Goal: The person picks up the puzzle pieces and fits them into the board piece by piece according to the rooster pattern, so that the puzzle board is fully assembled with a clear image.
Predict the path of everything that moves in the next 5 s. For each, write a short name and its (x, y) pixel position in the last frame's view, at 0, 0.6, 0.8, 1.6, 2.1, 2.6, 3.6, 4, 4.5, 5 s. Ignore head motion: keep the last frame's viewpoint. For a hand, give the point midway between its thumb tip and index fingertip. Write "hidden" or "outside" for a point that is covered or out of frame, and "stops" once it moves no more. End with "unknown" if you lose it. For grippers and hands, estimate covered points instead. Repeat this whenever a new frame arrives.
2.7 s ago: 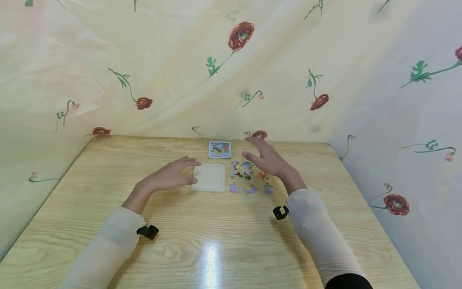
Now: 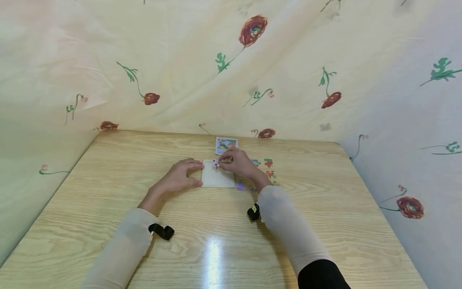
blue sky puzzle piece: (256, 162) (256, 162) (256, 162) (256, 162) (256, 162) (253, 162) (253, 162) (250, 161) (235, 162) (223, 165)
right hand: (226, 164) (220, 166) (219, 166) (228, 162) (262, 160) (264, 162) (263, 163) (260, 161) (245, 162) (233, 165)

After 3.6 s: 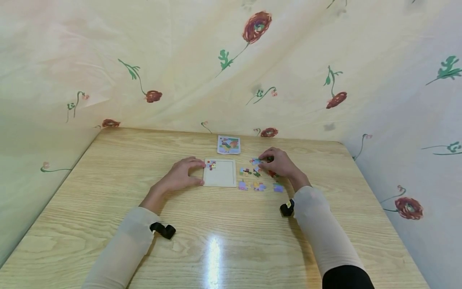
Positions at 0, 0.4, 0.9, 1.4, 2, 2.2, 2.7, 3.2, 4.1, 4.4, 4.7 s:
blue sky puzzle piece: (256, 161) (252, 160) (237, 161) (225, 164) (220, 165) stops
right hand: (266, 163) (262, 160) (247, 162) (235, 165) (230, 165) (230, 165) (229, 165) (229, 164) (271, 159) (281, 161) (281, 161)

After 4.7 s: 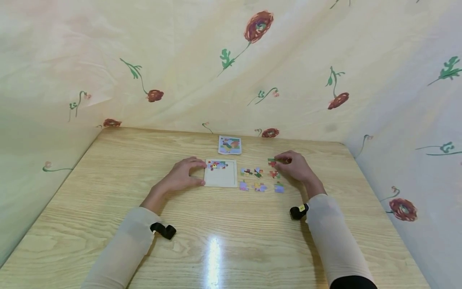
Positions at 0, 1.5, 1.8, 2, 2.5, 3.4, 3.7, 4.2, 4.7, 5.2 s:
green and red corner puzzle piece: (272, 162) (262, 162) (255, 162) (250, 162) (237, 164) (229, 166) stops
right hand: (282, 161) (272, 162) (265, 163) (260, 163) (247, 164) (239, 165) (239, 165) (239, 165) (243, 162) (257, 167)

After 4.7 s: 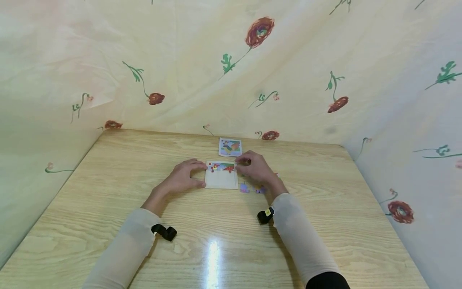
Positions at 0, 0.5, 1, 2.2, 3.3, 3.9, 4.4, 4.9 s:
multicolored edge puzzle piece: (245, 175) (245, 175) (246, 173) (244, 178) (213, 179) (208, 176) stops
right hand: (243, 165) (257, 170) (256, 175) (253, 180) (223, 180) (217, 178) stops

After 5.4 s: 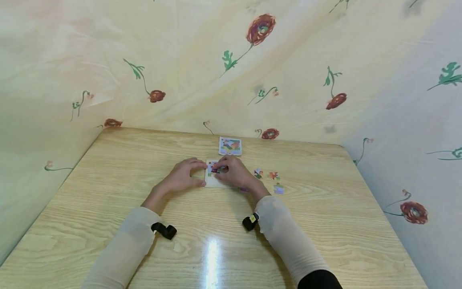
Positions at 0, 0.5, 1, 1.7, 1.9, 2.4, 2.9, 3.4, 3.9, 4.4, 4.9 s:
dark green and blue puzzle piece: (258, 173) (258, 173) (258, 173) (259, 174) (259, 174) (259, 174) (258, 173) (259, 173) (255, 172) (241, 171) (226, 172)
right hand: (221, 173) (221, 173) (221, 172) (250, 171) (258, 171) (270, 173) (270, 175) (269, 175) (265, 175) (251, 173) (236, 173)

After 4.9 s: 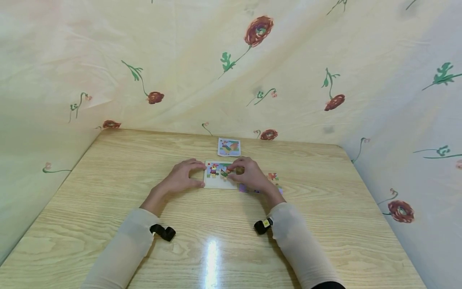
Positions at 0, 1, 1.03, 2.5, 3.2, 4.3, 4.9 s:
right hand: (234, 174) (231, 174) (231, 174) (229, 173) (246, 168) (285, 171) (283, 174)

